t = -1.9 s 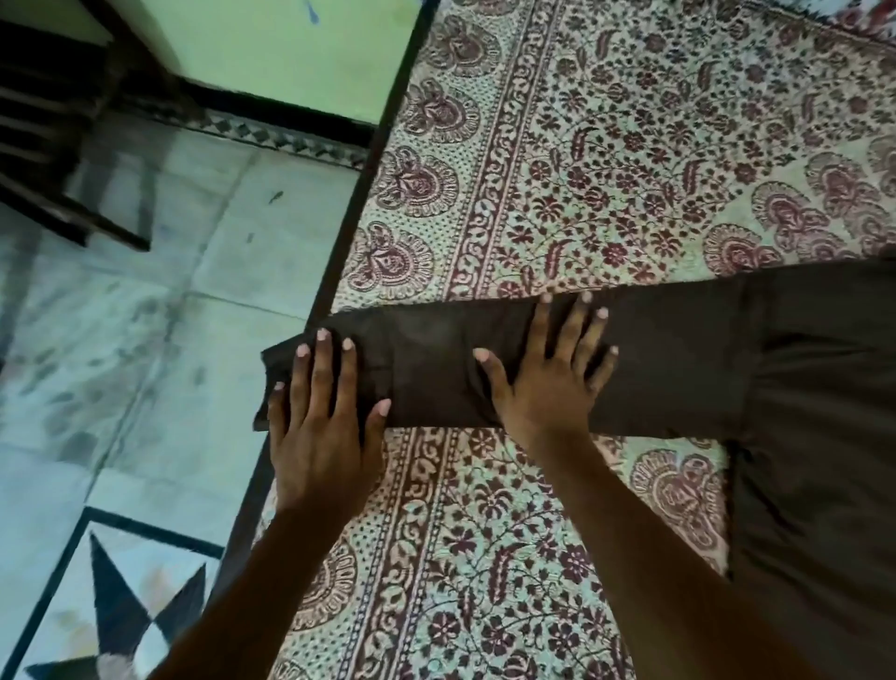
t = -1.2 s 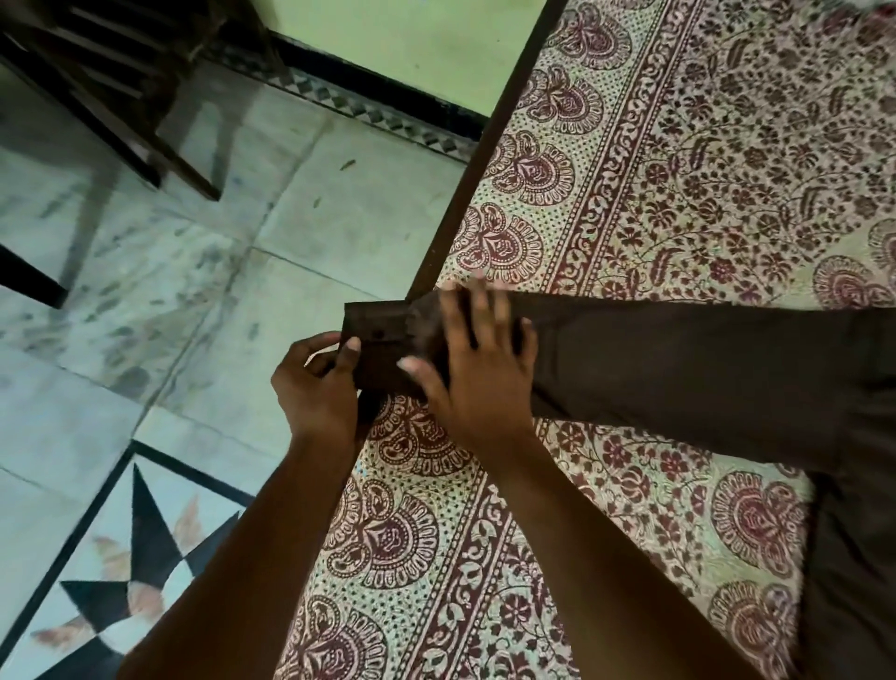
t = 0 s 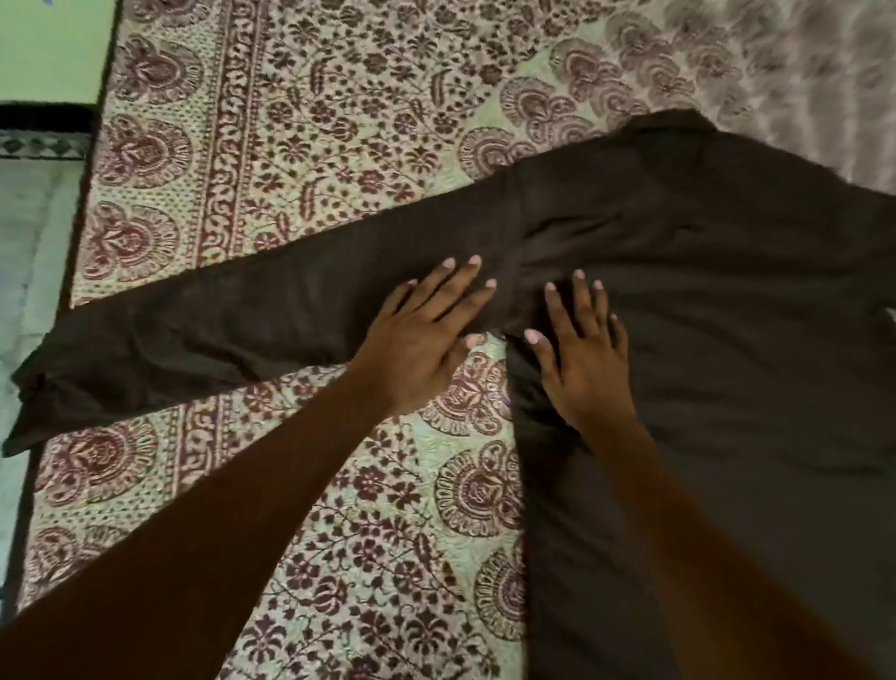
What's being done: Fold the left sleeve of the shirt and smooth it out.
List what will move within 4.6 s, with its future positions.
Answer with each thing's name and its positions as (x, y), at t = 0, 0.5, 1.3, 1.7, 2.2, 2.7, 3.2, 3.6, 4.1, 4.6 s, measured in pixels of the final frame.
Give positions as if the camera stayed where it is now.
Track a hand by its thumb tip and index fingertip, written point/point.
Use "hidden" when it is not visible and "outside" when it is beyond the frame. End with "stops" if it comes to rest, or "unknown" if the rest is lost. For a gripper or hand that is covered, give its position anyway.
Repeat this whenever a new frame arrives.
left hand: (469, 334)/(483, 283) (508, 336)/(490, 274) (591, 479)/(580, 416) (603, 593)/(582, 504) (631, 642)/(617, 555) outside/(696, 642) (685, 629)/(673, 554) outside/(627, 653) outside/(587, 653) outside
right hand: (534, 335)/(552, 292) (538, 409)/(574, 356) (638, 466)/(666, 412) (667, 609)/(695, 547) (739, 640)/(781, 590) (779, 664)/(824, 614) (783, 588)/(802, 531) outside outside/(709, 635) outside

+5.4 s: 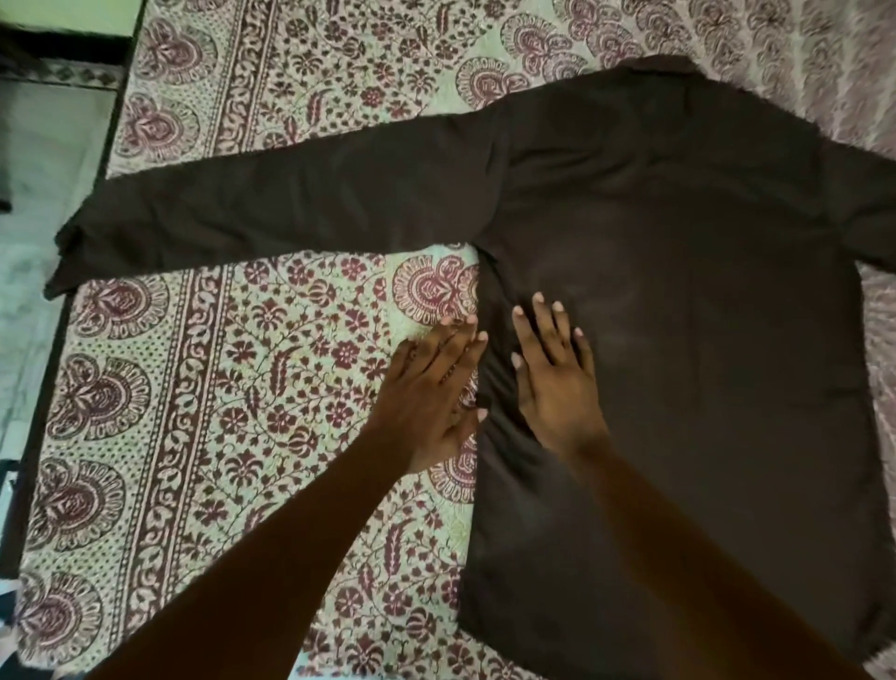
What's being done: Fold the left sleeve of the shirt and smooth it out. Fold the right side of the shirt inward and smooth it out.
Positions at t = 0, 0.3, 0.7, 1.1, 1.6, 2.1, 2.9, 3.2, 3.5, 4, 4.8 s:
dark brown long-sleeved shirt: (672, 358) (672, 358) (672, 358) (536, 250) (607, 258) (652, 336) (641, 319) (644, 312) (675, 327) stops
left hand: (480, 406)/(475, 335) (457, 375)/(457, 329) (172, 283)/(135, 251) (11, 255)/outside (297, 251)/(265, 180) (393, 227)/(391, 187) (663, 225)/(657, 206) (686, 229)/(682, 206) (705, 230)/(695, 208) (634, 195)/(619, 158) (637, 212)/(624, 158)
right hand: (523, 355)/(525, 310) (473, 292)/(478, 256) (289, 264)/(294, 233) (186, 247)/(223, 233) (315, 161)/(332, 137) (708, 134)/(739, 131) outside outside (823, 186)/(839, 166) (732, 187)/(744, 157) (787, 198)/(807, 157)

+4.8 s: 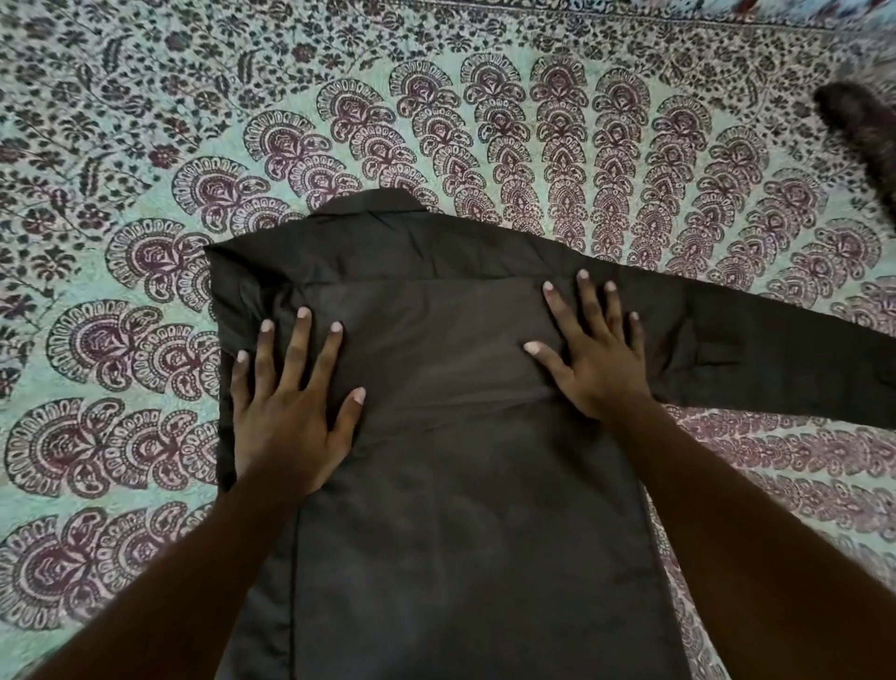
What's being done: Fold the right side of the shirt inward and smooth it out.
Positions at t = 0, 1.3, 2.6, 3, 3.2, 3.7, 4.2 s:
left hand: (355, 389)/(328, 326) (258, 527)/(251, 486) outside outside outside outside outside
right hand: (534, 339)/(552, 285) (287, 412)/(288, 353) outside outside outside outside outside

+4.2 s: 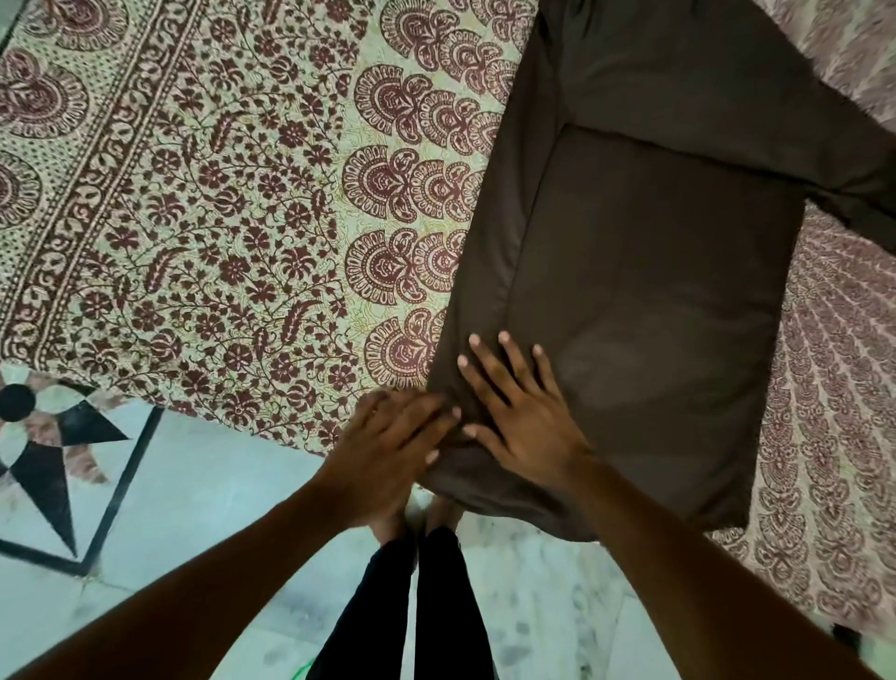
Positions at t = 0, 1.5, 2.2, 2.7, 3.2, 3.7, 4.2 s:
dark brown long-sleeved shirt: (637, 252) (637, 252) (637, 252) (637, 252) (636, 195) (651, 108) (651, 108)
left hand: (423, 449)/(444, 409) (490, 355)/(480, 285) (527, 217)/(498, 160) (514, 229)/(497, 158) stops
right hand: (469, 419)/(471, 358) (524, 209)/(524, 170) (555, 80)/(546, 53) (561, 1)/outside outside (534, 51)/(528, 12) (574, 100)/(595, 55)

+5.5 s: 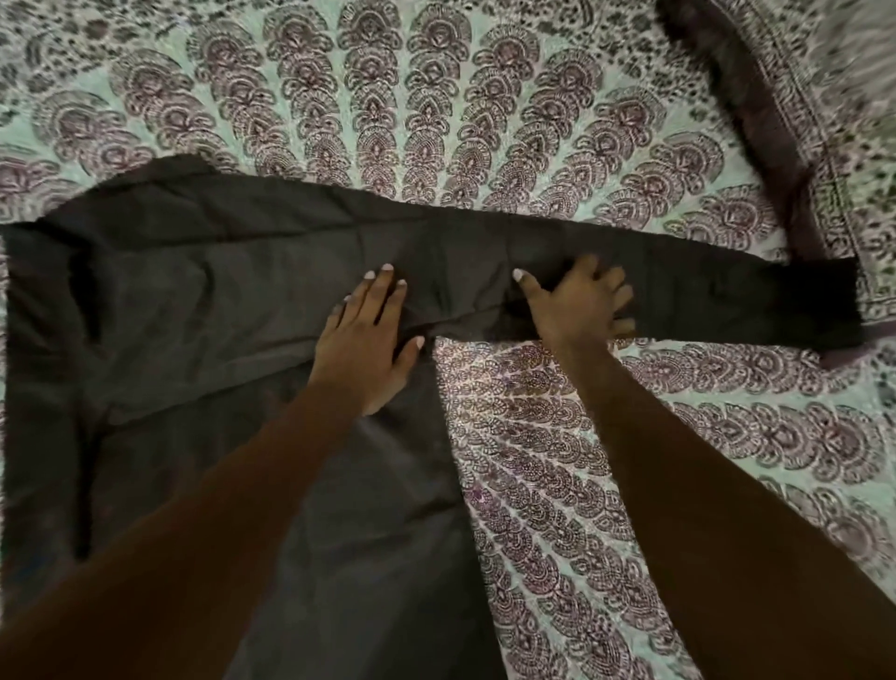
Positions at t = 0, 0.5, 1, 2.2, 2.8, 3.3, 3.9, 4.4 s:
dark brown long-sleeved shirt: (259, 442) (232, 478) (216, 558) (285, 496) stops
left hand: (418, 335)/(398, 278) (227, 288)/(267, 284) (63, 647)/(54, 573) outside outside outside/(26, 603) (94, 564)/(38, 499) (99, 567)/(46, 496)
right hand: (523, 273)/(581, 271) (347, 370)/(372, 376) outside outside (120, 667)/(76, 584) (137, 551)/(128, 461) (98, 511)/(54, 449) (24, 447)/outside

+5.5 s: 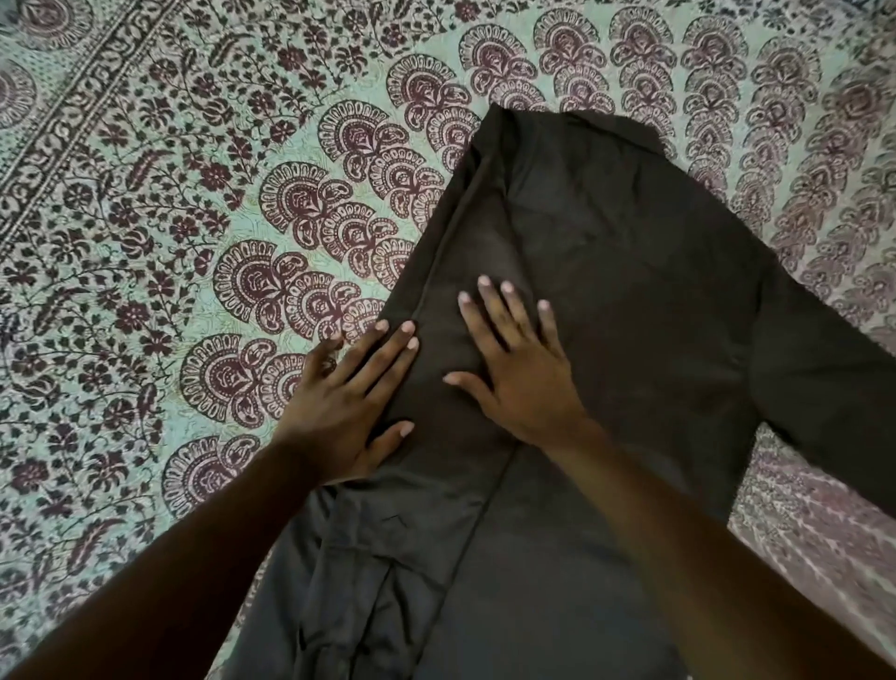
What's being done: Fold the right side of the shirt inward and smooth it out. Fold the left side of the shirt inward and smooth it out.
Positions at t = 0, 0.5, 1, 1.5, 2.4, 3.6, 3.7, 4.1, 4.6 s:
dark brown long-sleeved shirt: (553, 449) (553, 449) (553, 449) (553, 449) (604, 434) (528, 397) (533, 393) (513, 400) (510, 416)
left hand: (405, 417)/(403, 338) (409, 420)/(403, 344) (623, 516)/(625, 452) (891, 562)/outside outside (329, 171)/(310, 96) (367, 193)/(355, 96) (519, 295)/(554, 251) (566, 336)/(581, 279)
right hand: (450, 366)/(474, 294) (458, 449)/(482, 380) (700, 534)/(709, 500) outside (858, 563)/(869, 518) (545, 331)/(555, 310) (556, 354)/(564, 327) (550, 358)/(556, 306) (656, 545)/(691, 538)

